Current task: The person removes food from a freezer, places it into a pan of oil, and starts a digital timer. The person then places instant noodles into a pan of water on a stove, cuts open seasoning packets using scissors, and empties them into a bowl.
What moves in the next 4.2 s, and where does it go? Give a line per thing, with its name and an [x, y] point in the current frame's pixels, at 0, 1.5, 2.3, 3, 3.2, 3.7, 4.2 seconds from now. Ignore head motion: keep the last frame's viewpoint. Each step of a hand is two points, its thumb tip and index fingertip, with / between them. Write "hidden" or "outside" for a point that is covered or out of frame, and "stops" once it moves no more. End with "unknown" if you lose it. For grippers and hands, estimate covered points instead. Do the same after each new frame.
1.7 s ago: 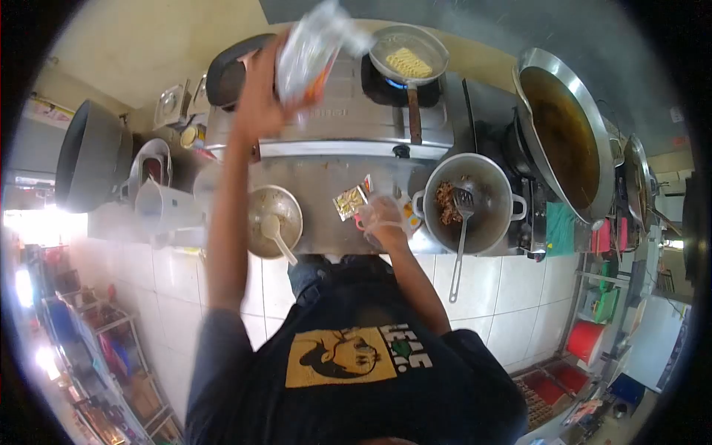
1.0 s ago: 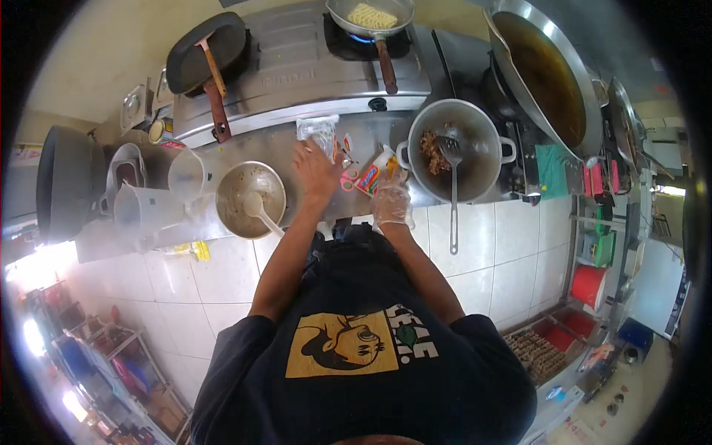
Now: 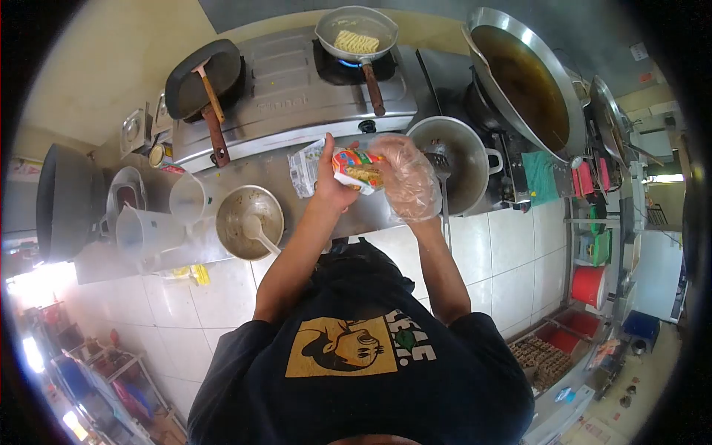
white and red instant noodle packet: [357, 168] [336, 152] outside outside outside outside [333, 159]
dry noodle block: hidden hidden hidden [366, 25] [354, 33] stops
silver foil seasoning sachet: hidden [369, 142] [348, 191] [342, 192] stops
left hand: [324, 135]/[362, 143] [308, 123]/[348, 130] outside outside outside outside [289, 162]/[325, 164]
right hand: [385, 165]/[377, 155] [388, 147]/[386, 138] [360, 199]/[364, 201] [357, 207]/[361, 206] [357, 212]/[360, 209] [356, 205]/[364, 205] [331, 172]/[339, 166]

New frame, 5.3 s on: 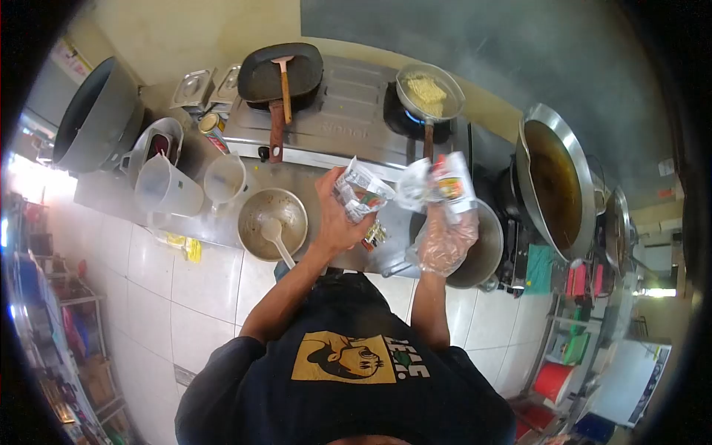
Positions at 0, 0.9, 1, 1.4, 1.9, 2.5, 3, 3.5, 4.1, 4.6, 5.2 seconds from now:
white instant noodle packet: [362, 189] [346, 198] [337, 194] [412, 187] [370, 183] [341, 191] [345, 193] [356, 201] [346, 186] [339, 187] [332, 184]
silver foil seasoning sachet: [375, 235] [375, 235] [375, 235] [375, 235] [375, 235] [375, 235] [375, 235] [375, 235] [375, 235] [356, 221] [378, 214]
left hand: [374, 209]/[339, 170] [402, 224]/[428, 194] [394, 211]/[419, 179] [371, 230]/[381, 157] [345, 214]/[354, 174] [335, 230]/[329, 179] [342, 227]/[329, 172] [357, 227]/[346, 181] [351, 200]/[349, 169] [334, 191]/[340, 167] [380, 202]/[378, 198]
right hand: [428, 198]/[444, 185] [375, 228]/[389, 217] [369, 232]/[380, 223] [381, 209]/[379, 211] [346, 195]/[348, 181] [334, 223]/[338, 219] [333, 228]/[353, 213] [339, 225]/[354, 214] [365, 251]/[373, 250] [366, 228]/[376, 221] [385, 208]/[387, 202]

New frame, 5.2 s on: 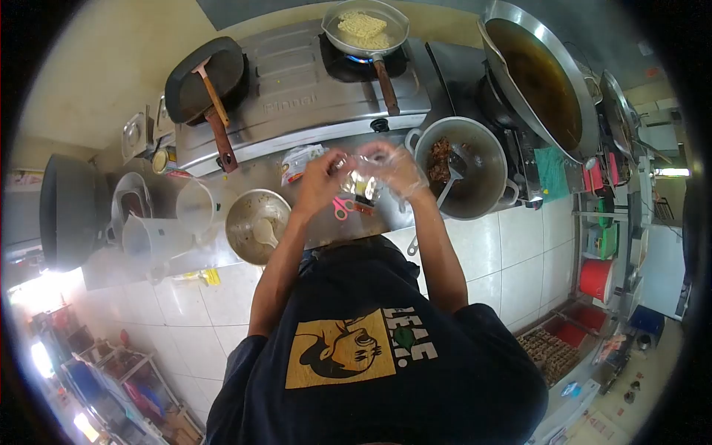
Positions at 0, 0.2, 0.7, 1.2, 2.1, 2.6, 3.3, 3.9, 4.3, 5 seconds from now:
silver foil seasoning sachet: [356, 178] [341, 155] [301, 217] [310, 258] [278, 295] [267, 294] [227, 309] [192, 305] [200, 263] [185, 268]
steel mixing bowl: [258, 226] [258, 226] [258, 226] [258, 226] [258, 226] [265, 226] [273, 210] stops
left hand: [351, 166]/[348, 162] [318, 147]/[326, 148] [272, 212]/[276, 193] [299, 247]/[297, 244] [279, 286]/[275, 288] [255, 305]/[255, 309] [210, 297]/[203, 300] [164, 326]/[165, 322] [193, 285]/[208, 274] [177, 281]/[180, 276]
right hand: [358, 171]/[359, 163] [368, 150]/[366, 139] [373, 168]/[370, 163] [311, 248]/[310, 241] [319, 240]/[325, 240] [283, 207]/[293, 202] [217, 271]/[212, 250] [198, 301]/[195, 298] [193, 284]/[199, 282] [342, 208]/[352, 205]

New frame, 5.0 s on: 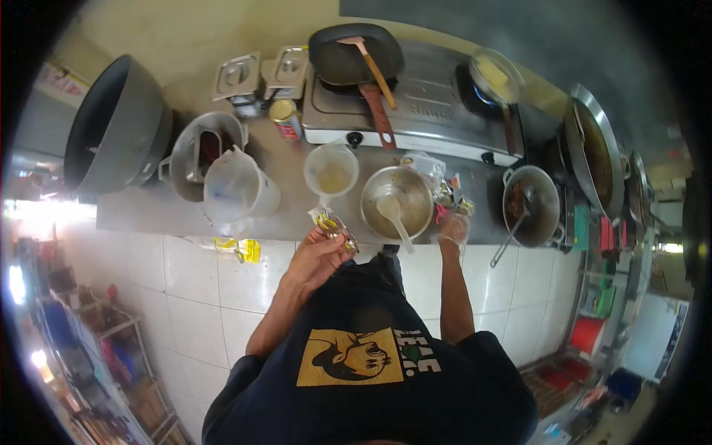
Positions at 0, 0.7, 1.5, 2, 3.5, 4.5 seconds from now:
silver foil seasoning sachet: [330, 226] [383, 208] [437, 205] [447, 211] [471, 210] [426, 190]
pink-handled scissors: [441, 211] [453, 254] [437, 266] [442, 259] [477, 225] [451, 176]
left hand: [338, 235]/[341, 231] [392, 227]/[395, 223] [444, 227]/[444, 215] [453, 229]/[450, 219] [474, 227]/[474, 219] [426, 187]/[429, 192]
right hand: [443, 216]/[450, 216] [447, 258]/[456, 259] [428, 277]/[426, 277] [435, 266]/[432, 269] [479, 220]/[471, 233] [443, 184]/[449, 175]

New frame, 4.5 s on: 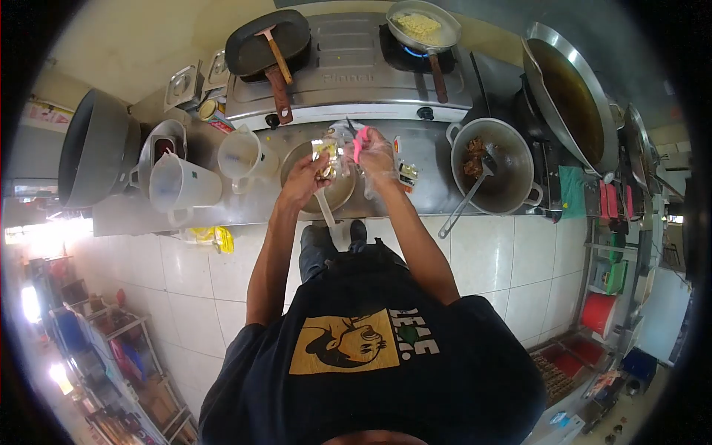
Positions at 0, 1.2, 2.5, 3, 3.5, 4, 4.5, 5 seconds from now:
silver foil seasoning sachet: [325, 157] [344, 156] [311, 174] stops
pink-handled scissors: [358, 138] [399, 150] [408, 175] [415, 116] [415, 114] [416, 110] [418, 111] [403, 152]
white plastic rice paddle: [324, 204] [324, 204] [408, 165] stops
left hand: [324, 153]/[331, 158] [336, 165]/[342, 164] [313, 174]/[306, 179] [316, 176]/[311, 176] [317, 174]/[312, 176] [313, 174]/[309, 171] [314, 176]/[309, 173] [318, 169]/[313, 165]
right hand: [347, 147]/[355, 136] [407, 157]/[409, 145] [409, 185]/[425, 180] [422, 125]/[423, 111] [423, 123]/[425, 110] [422, 122]/[425, 110] [422, 120]/[426, 110] [409, 164]/[420, 151]

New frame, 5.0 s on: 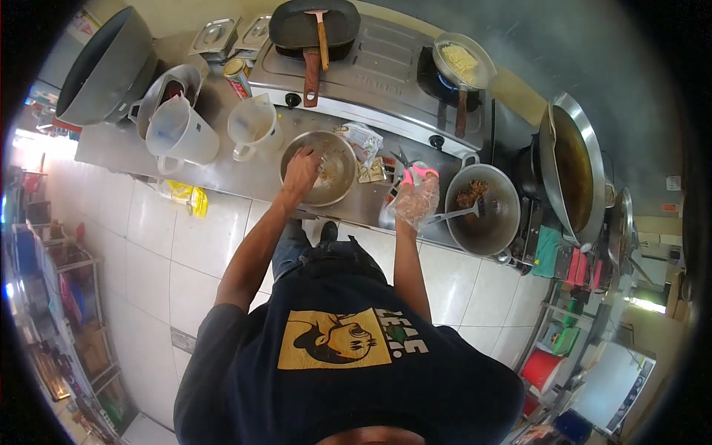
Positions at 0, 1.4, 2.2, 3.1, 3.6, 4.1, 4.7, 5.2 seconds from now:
silver foil seasoning sachet: [317, 162] [316, 166] [407, 151] [407, 151] [407, 151] [407, 151] hidden hidden
silver foil seasoning sachet: [372, 170] [372, 170] [369, 162] [401, 202] [416, 218] [395, 211] [408, 207] [403, 213]
pink-handled scissors: [412, 170] [423, 190] [432, 222] [428, 201] [432, 200] [433, 196] [453, 200] [451, 205]
left hand: [324, 161]/[319, 155] [314, 152]/[307, 155] [380, 178]/[380, 156] [400, 188]/[396, 187] [402, 207]/[413, 204] [387, 193]/[396, 189] [396, 189]/[402, 185] [407, 198]/[414, 193]
right hand: [413, 184]/[427, 175] [421, 204]/[436, 194] [424, 223]/[434, 217] [417, 201]/[426, 195] [425, 202]/[436, 192] [434, 205]/[445, 192] [447, 213]/[454, 209] [465, 190]/[449, 204]

